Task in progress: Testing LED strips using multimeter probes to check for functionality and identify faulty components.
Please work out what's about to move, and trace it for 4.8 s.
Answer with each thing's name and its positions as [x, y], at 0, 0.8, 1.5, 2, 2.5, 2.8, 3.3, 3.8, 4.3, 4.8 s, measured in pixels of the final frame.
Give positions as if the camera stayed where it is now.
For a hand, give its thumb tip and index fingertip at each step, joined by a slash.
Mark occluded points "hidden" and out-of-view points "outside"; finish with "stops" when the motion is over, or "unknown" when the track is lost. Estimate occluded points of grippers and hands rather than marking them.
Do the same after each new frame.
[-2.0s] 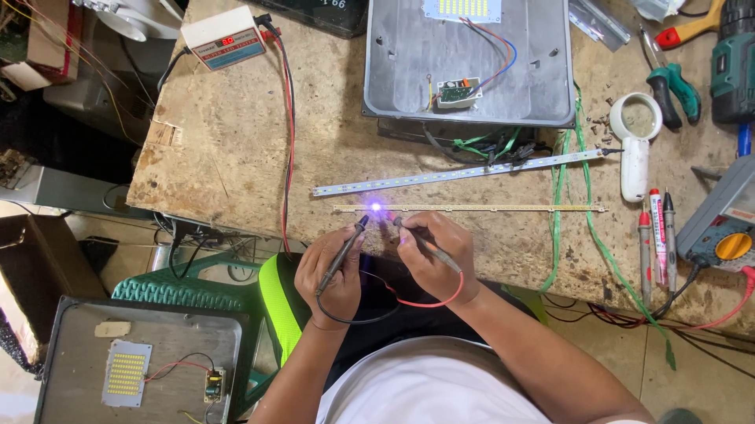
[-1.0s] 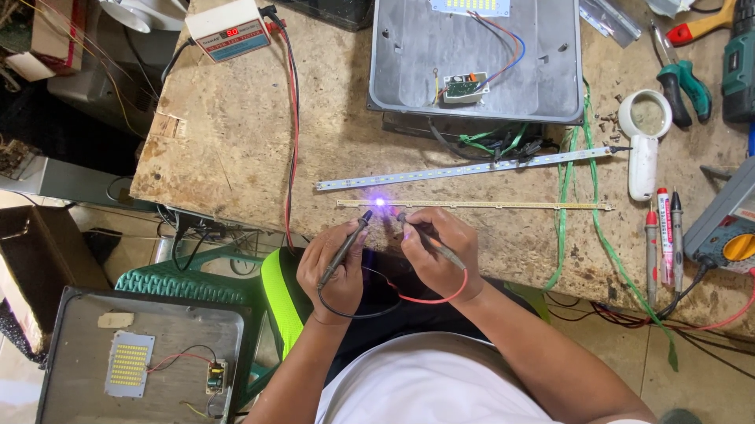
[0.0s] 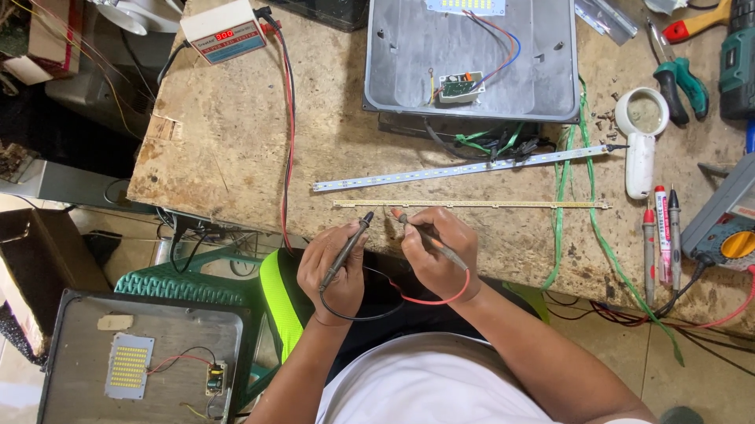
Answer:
black test probe: [346, 249] [346, 250] [346, 249] [346, 249] [352, 221] [384, 207] [367, 225] [352, 246] stops
red test probe: [431, 239] [430, 240] [430, 241] [430, 240] [479, 222] [502, 218] [491, 225] [440, 236] [433, 231] [434, 231]
left hand: [368, 231]/[357, 228] [369, 230]/[358, 227] [367, 231]/[358, 227] [368, 231]/[359, 227] [373, 201]/[367, 197] [407, 190]/[399, 183] [388, 205]/[382, 200] [368, 226]/[364, 223] [367, 235]/[363, 225] [370, 236]/[365, 225]
right hand: [412, 224]/[413, 226] [409, 226]/[410, 224] [408, 226]/[410, 223] [410, 224]/[412, 223] [457, 206]/[457, 203] [482, 200]/[481, 196] [471, 212]/[467, 206] [421, 222]/[421, 217] stops

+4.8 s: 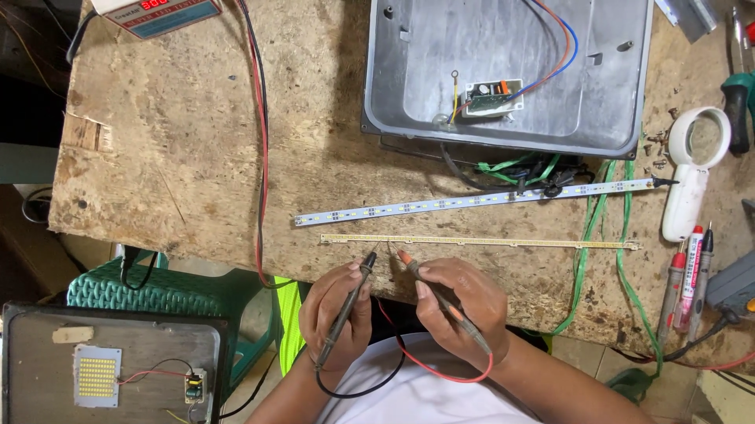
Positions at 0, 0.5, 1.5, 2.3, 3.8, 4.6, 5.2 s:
red test probe: [444, 299] [443, 299] [444, 314] stops

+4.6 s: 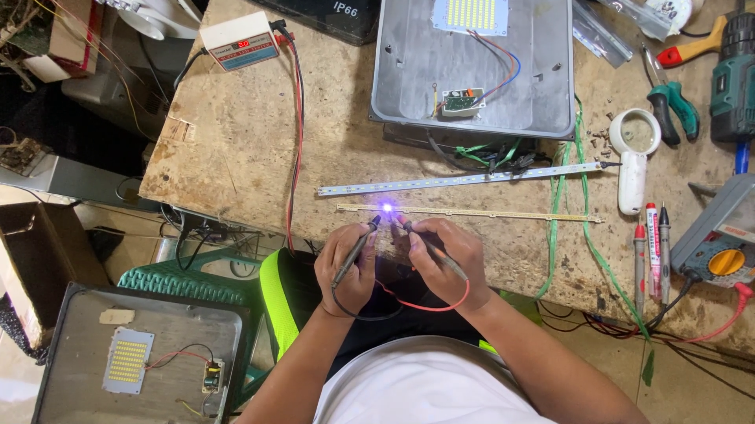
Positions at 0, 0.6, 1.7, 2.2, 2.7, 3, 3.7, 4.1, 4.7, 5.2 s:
black test probe: [354, 252] [354, 251] [355, 252] [354, 252] [348, 254] [302, 247] [287, 228] [287, 223] stops
red test probe: [433, 249] [432, 247] [434, 250] [436, 251] [436, 249] [431, 248] [388, 238] [386, 236] [389, 238] [429, 255]
left hand: [371, 234]/[366, 228] [370, 234]/[366, 229] [370, 234]/[366, 231] [371, 234]/[367, 231] [362, 235]/[360, 231] [317, 228]/[313, 227] [309, 213]/[310, 217] [310, 208]/[310, 213] [308, 209]/[310, 212] [314, 210]/[313, 213]
right hand: [414, 233]/[414, 229] [412, 235]/[414, 229] [414, 235]/[415, 232] [417, 235]/[419, 233] [419, 234]/[419, 230] [414, 233]/[411, 230] [365, 228]/[368, 223] [363, 229]/[368, 221] [366, 230]/[368, 221] [410, 241]/[413, 234]

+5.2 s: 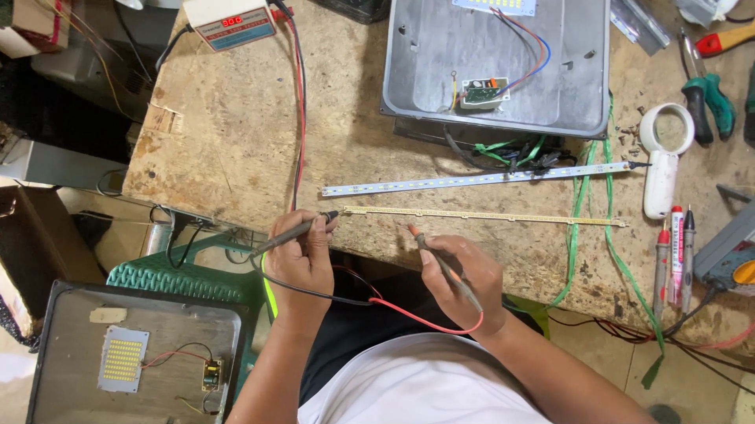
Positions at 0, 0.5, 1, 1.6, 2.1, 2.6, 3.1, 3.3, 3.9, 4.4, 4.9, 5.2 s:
red test probe: [446, 267] [455, 267] [454, 267] [454, 270] [466, 269] [468, 268] [473, 270] stops
right hand: [425, 252]/[428, 244] [436, 251]/[437, 244] [430, 256]/[435, 248] [433, 255]/[437, 249] [452, 251]/[453, 251] [451, 251]/[453, 248] [457, 255]/[459, 252] [456, 254]/[458, 251] [455, 255]/[459, 251] [465, 255]/[465, 252] [454, 257]/[459, 252] [461, 258]/[463, 253]

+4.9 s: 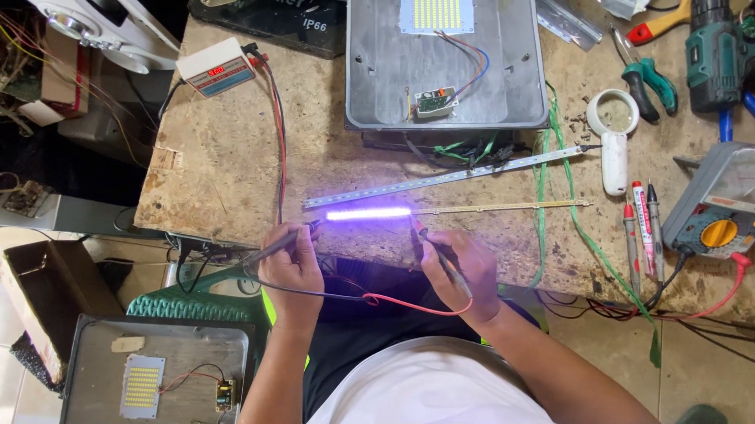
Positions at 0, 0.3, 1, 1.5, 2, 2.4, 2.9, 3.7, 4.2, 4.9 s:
black test probe: [282, 243] [283, 243] [284, 243] [287, 244] [288, 243] [284, 242] [320, 250] [370, 192] [305, 168] [397, 193]
red test probe: [444, 259] [444, 259] [446, 260] [481, 262] [505, 257] [501, 240] [477, 193] [425, 207] [565, 209] [452, 244]
left hand: [308, 228]/[306, 231] [307, 227]/[305, 231] [307, 225]/[303, 228] [310, 226]/[310, 234] [308, 228]/[308, 236] [305, 223]/[308, 232] [330, 231]/[309, 221] [333, 212]/[335, 209] [292, 175]/[272, 171] [384, 204]/[377, 193]
right hand: [424, 247]/[428, 241] [428, 245]/[430, 241] [431, 245]/[433, 241] [466, 244]/[467, 241] [495, 240]/[496, 238] [480, 234]/[474, 227] [474, 211]/[467, 174] [401, 258]/[402, 195] [564, 239]/[541, 207] [460, 306]/[436, 238]

